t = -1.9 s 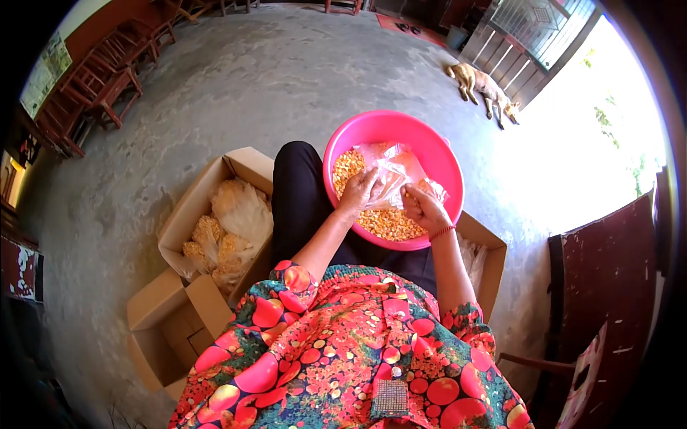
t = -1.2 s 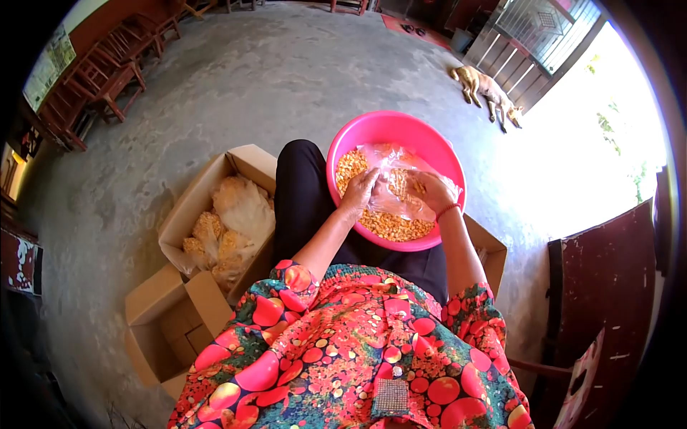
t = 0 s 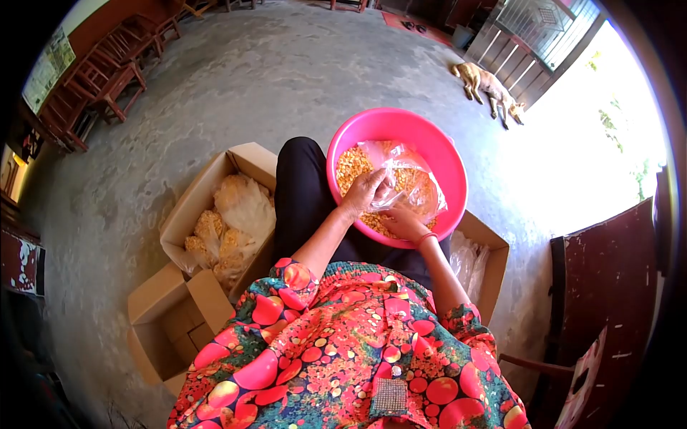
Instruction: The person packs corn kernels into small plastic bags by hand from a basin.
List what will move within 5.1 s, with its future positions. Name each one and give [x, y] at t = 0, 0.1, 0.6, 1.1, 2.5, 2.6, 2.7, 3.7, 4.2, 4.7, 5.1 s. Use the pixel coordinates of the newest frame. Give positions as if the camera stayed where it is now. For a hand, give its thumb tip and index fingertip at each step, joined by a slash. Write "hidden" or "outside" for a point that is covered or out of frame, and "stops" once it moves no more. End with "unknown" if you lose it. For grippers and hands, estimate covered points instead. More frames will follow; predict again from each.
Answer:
right hand: [384, 219]/[381, 215] [377, 221]/[376, 217] [379, 216]/[380, 221] [400, 206]/[396, 214] [381, 226]/[383, 223] [381, 225]/[383, 223] [382, 223]/[384, 223] [417, 187]/[410, 189] [419, 175]/[409, 174] [371, 217]/[371, 207] [374, 216]/[375, 210]

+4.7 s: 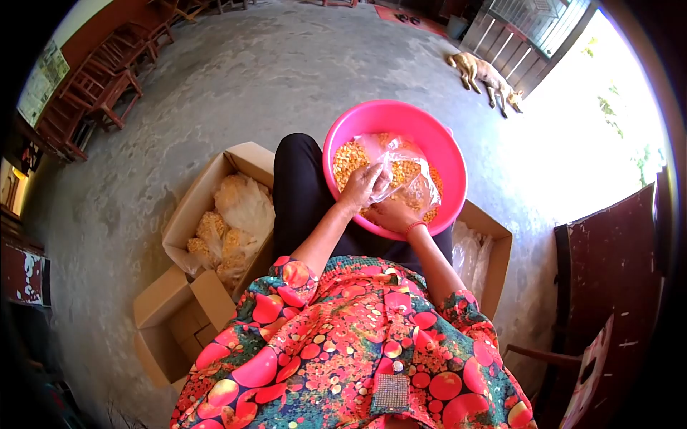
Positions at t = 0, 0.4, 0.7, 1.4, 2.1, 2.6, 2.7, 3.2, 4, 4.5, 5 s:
right hand: [371, 210]/[370, 201] [374, 210]/[375, 204] [388, 198]/[389, 208] [412, 147]/[404, 148] [386, 208]/[384, 201] [380, 216]/[383, 216] [380, 209]/[381, 210] [386, 206]/[389, 215] [396, 192]/[390, 199] [385, 217]/[384, 210] [381, 216]/[383, 217]

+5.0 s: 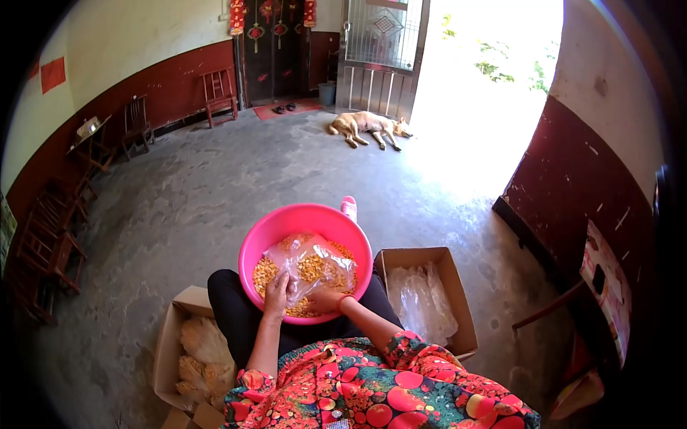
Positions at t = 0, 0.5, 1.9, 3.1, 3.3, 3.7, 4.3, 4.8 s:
right hand: [310, 307]/[314, 306] [307, 299]/[310, 305] [306, 284]/[308, 294] [308, 305]/[303, 299] [302, 310]/[301, 304] [303, 309]/[304, 306] [302, 303]/[307, 308] [304, 303]/[310, 311]

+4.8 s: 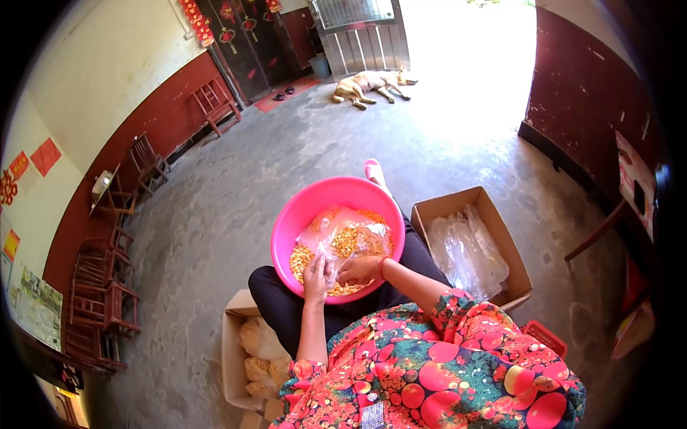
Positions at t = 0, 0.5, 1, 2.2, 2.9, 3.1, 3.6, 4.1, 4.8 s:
right hand: [341, 281]/[349, 288] [336, 223]/[333, 220] [347, 282]/[346, 279] [343, 279]/[347, 285] [346, 257]/[345, 263] [346, 257]/[344, 263] [346, 259]/[344, 265] stops

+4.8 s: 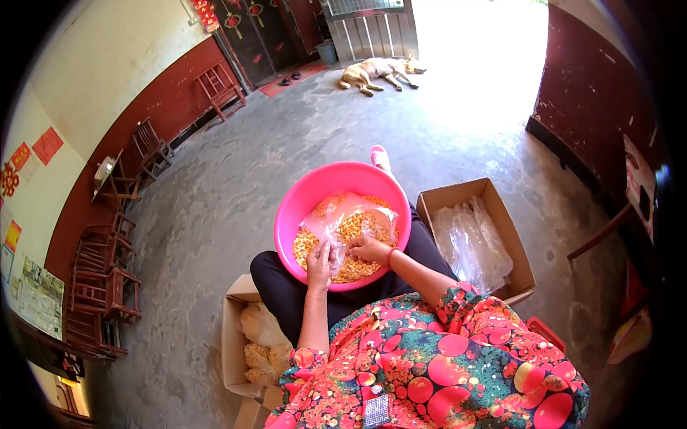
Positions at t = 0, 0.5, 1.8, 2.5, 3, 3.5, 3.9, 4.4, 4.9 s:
right hand: [350, 252]/[348, 256] [351, 253]/[347, 257] [351, 256]/[349, 258] [350, 247]/[347, 253] [351, 220]/[352, 218] [356, 261]/[357, 260] [356, 273]/[359, 268] [347, 258]/[350, 264] [347, 256]/[350, 263]

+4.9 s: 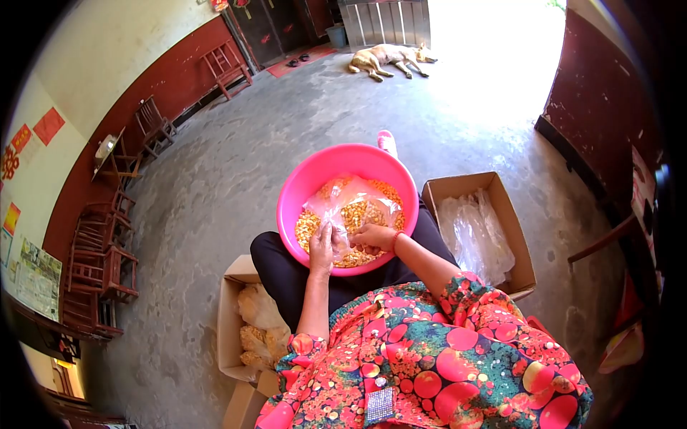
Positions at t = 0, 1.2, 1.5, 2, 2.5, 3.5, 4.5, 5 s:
right hand: [351, 240]/[354, 247] [367, 249]/[369, 245] [360, 262]/[364, 256] [355, 247]/[356, 250] [353, 241]/[355, 247] [356, 225]/[356, 219] [356, 262]/[360, 261] [351, 248]/[355, 251]

